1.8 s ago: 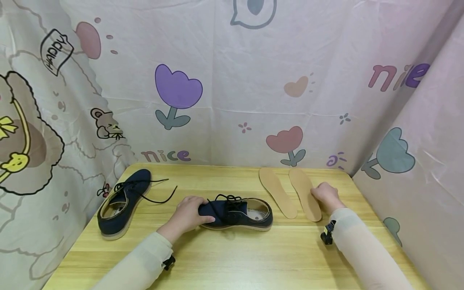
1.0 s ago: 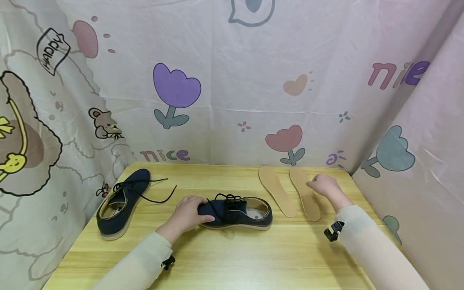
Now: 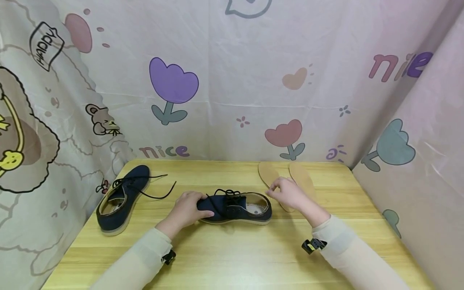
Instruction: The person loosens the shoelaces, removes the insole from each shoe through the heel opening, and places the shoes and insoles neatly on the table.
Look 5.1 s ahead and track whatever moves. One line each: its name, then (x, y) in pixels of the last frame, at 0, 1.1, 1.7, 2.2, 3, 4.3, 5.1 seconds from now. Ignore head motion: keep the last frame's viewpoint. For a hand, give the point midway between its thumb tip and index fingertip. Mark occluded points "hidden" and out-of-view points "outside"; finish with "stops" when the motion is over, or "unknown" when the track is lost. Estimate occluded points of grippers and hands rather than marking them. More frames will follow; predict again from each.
right hand: (265, 195) (261, 203) (259, 204) (257, 205) (253, 211) (242, 212) (243, 209)

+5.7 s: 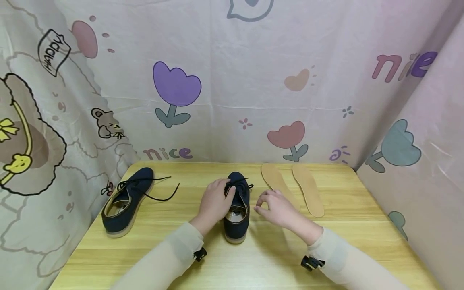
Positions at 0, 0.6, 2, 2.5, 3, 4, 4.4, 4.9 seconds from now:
navy lace-up shoe: (237, 206) (237, 205) (229, 206) (210, 205) (194, 204) (169, 202) (167, 202) (165, 203)
left hand: (227, 184) (238, 190) (232, 197) (212, 196) (195, 195) (169, 193) (167, 192) (163, 193)
right hand: (251, 211) (261, 212) (282, 205) (290, 204) (298, 201) (311, 196) (318, 196) (324, 195)

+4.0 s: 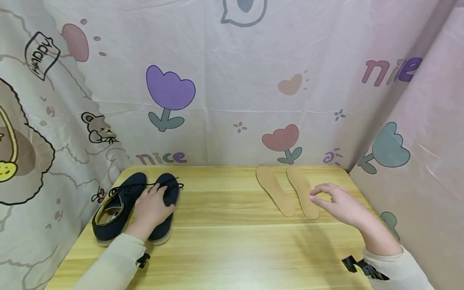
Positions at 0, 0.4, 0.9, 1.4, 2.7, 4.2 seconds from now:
left hand: (163, 198) (161, 197) (157, 198) (162, 194) (196, 195) (226, 200)
right hand: (307, 199) (313, 198) (319, 197) (315, 196) (287, 197) (258, 201)

